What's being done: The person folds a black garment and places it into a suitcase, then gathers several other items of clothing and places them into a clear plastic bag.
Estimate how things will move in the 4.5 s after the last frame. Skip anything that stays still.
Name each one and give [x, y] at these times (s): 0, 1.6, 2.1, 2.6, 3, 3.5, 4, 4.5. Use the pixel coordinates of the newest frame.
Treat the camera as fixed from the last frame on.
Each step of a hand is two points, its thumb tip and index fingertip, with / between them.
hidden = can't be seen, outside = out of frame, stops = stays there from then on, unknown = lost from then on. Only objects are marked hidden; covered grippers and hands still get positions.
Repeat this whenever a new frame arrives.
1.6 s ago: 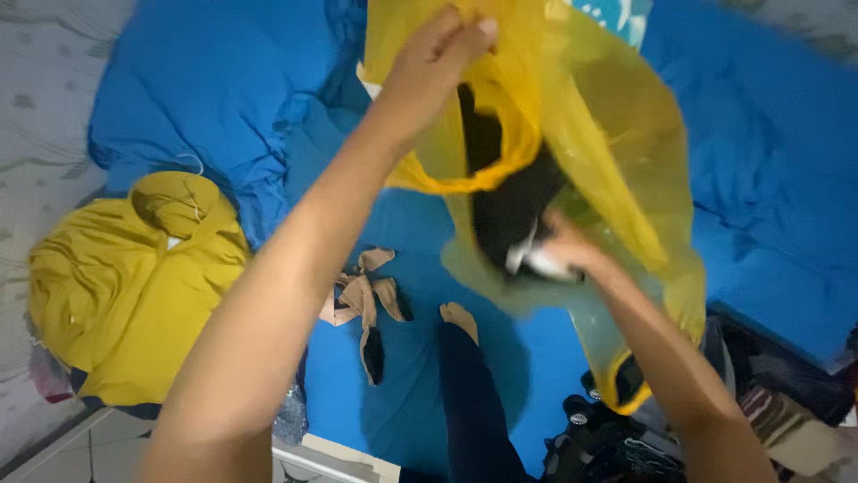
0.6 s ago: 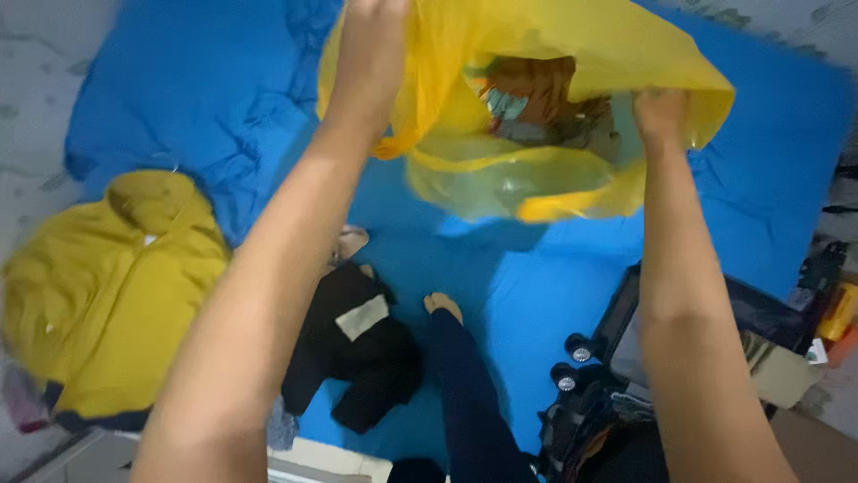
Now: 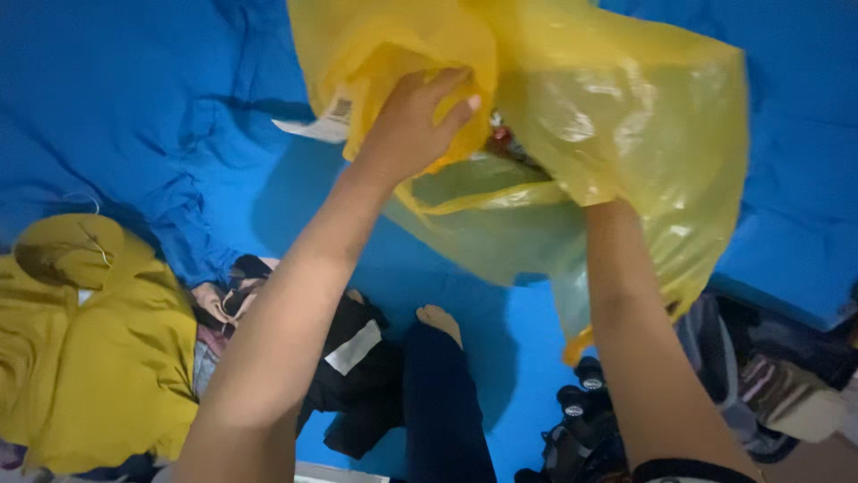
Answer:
yellow plastic bag: [556, 134] hidden outside [464, 317] outside outside [600, 82] [505, 87]
bunch of brown and grey clothes: [512, 142] [324, 396] [334, 357] stops
right hand: [552, 105]/[569, 71] [339, 446]/[328, 394] [567, 207]/[589, 179] [600, 211]/[635, 161] [468, 347]/[465, 314] [503, 274]/[516, 232] [574, 136]/[596, 86] [514, 111]/[514, 97]

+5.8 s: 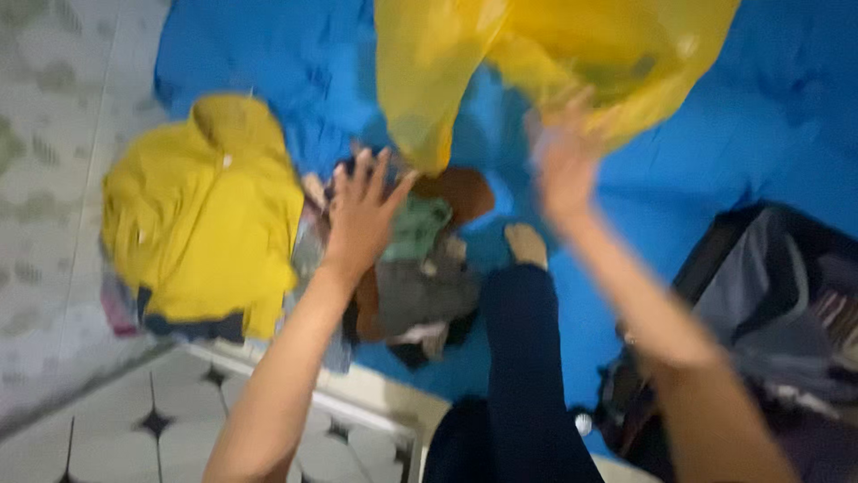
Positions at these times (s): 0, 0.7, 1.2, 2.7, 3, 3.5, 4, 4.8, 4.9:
yellow plastic bag: [550, 60] [478, 248] [427, 257] [460, 324] [469, 334] [471, 314] [482, 338] [531, 314] [537, 332]
left hand: [386, 212]/[408, 177] [444, 383]/[412, 328] [292, 431]/[308, 404] [225, 442]/[230, 449] [256, 422]/[237, 429] [339, 237]/[336, 208] [356, 245]/[355, 242] unknown
right hand: [548, 138]/[554, 105] [430, 371]/[430, 364] [577, 291]/[613, 273] [654, 423]/[645, 399] [611, 465]/[606, 429] [607, 252]/[597, 229] [617, 360]/[597, 349] outside outside

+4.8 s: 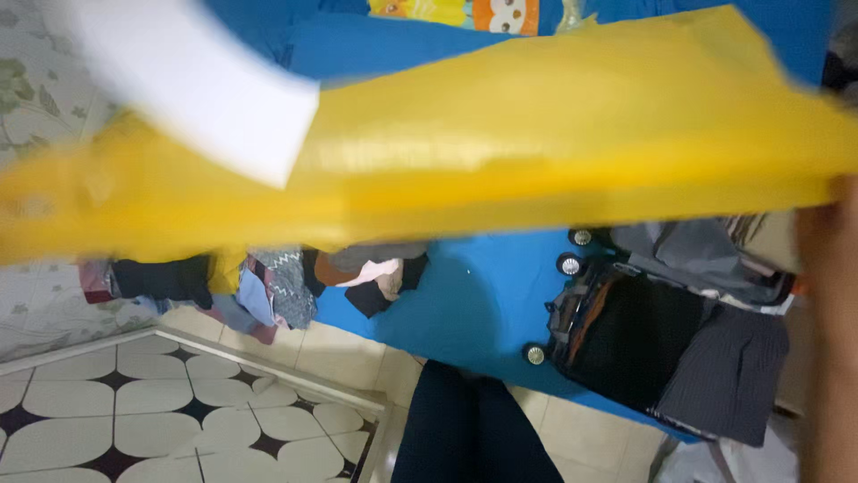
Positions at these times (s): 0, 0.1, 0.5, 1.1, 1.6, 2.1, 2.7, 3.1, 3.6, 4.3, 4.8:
yellow plastic bag: [456, 148] [460, 159] [453, 174] [442, 198] [426, 202] [437, 215] [421, 233] [419, 241] [421, 241] [429, 249] [433, 255]

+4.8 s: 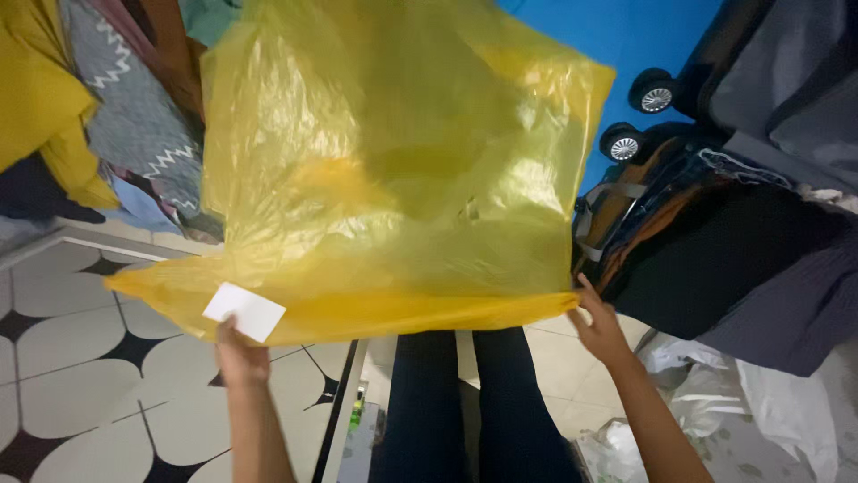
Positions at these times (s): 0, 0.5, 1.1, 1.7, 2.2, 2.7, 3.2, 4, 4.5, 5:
yellow plastic bag: [402, 174] [406, 106] [414, 74] [411, 72] [375, 141] [409, 115] [427, 106] [444, 118] [466, 134] [493, 171]
left hand: [230, 318]/[230, 302] [198, 78]/[208, 77] [405, 153]/[436, 113] [375, 134]/[392, 113] [267, 166]/[280, 160] [314, 30]/[316, 22] outside [415, 58]/[411, 17] [447, 132]/[464, 105] [474, 225]/[478, 208]
right hand: [565, 310]/[560, 297] [617, 138]/[619, 139] [624, 69]/[633, 65] [531, 184]/[529, 145] [558, 264]/[551, 261] [541, 230]/[539, 232] [483, 182]/[529, 153] [500, 155]/[515, 142] [513, 274]/[507, 279] [542, 247]/[547, 230]

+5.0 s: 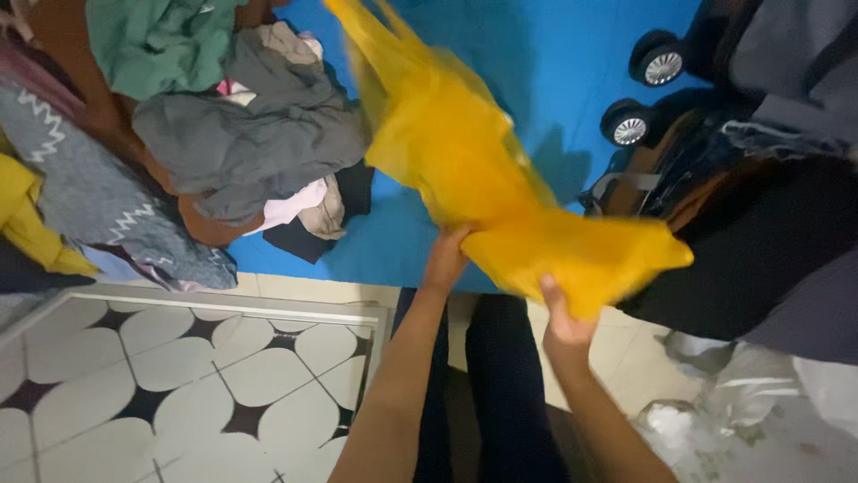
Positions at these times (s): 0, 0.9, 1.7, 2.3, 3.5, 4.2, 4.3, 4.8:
yellow plastic bag: [489, 188] [458, 121] [489, 238] [612, 261] [619, 274] [531, 330] [526, 327] [447, 381]
left hand: [476, 244]/[479, 225] [463, 247]/[424, 196] [468, 268]/[477, 251] [413, 363]/[454, 259] [589, 413]/[606, 350] [474, 340]/[472, 309] [475, 343]/[468, 310] [435, 416]/[454, 356]
right hand: [547, 282]/[553, 259] [484, 189]/[458, 175] [552, 276]/[600, 191] [573, 306]/[568, 274] [538, 359]/[546, 307] [567, 359]/[552, 319] [560, 339]/[552, 305] [511, 411]/[501, 391]

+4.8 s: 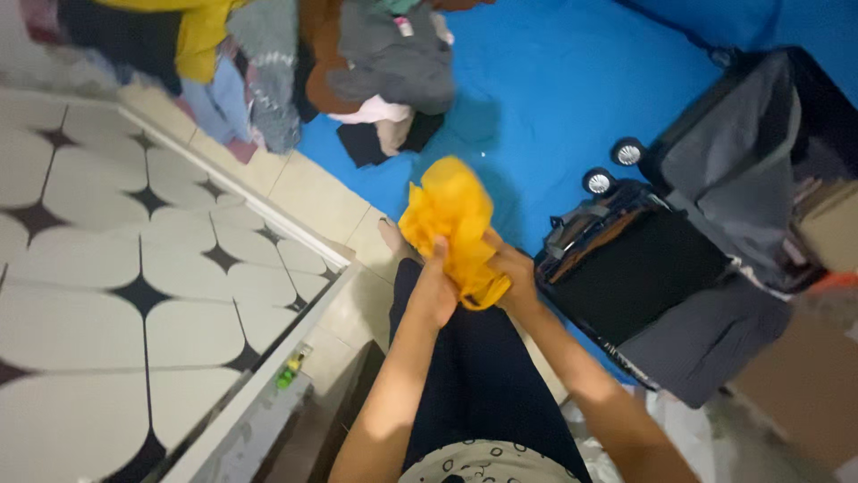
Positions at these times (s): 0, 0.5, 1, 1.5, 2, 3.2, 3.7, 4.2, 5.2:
yellow plastic bag: [453, 228] [416, 264] [427, 266] [401, 247] [352, 232] [374, 186] [382, 186] [371, 189] [384, 190]
white sliding wardrobe door with black pattern: [141, 282] [141, 282] [141, 282] [141, 282] [141, 282] [52, 321] [33, 305] [93, 267] [93, 267]
left hand: [439, 240]/[458, 226] [422, 270]/[424, 258] [425, 284]/[415, 264] [380, 254]/[381, 228] [353, 238]/[345, 207] [205, 316]/[198, 293] [165, 295]/[147, 274] [283, 268]/[285, 271] [259, 296]/[263, 301]
right hand: [486, 265]/[486, 248] [430, 288]/[433, 234] [418, 260]/[422, 232] [415, 195]/[399, 215] [350, 254]/[347, 229] [377, 185]/[380, 179] [386, 188]/[390, 181] [375, 187]/[377, 175] [389, 190]/[388, 181]

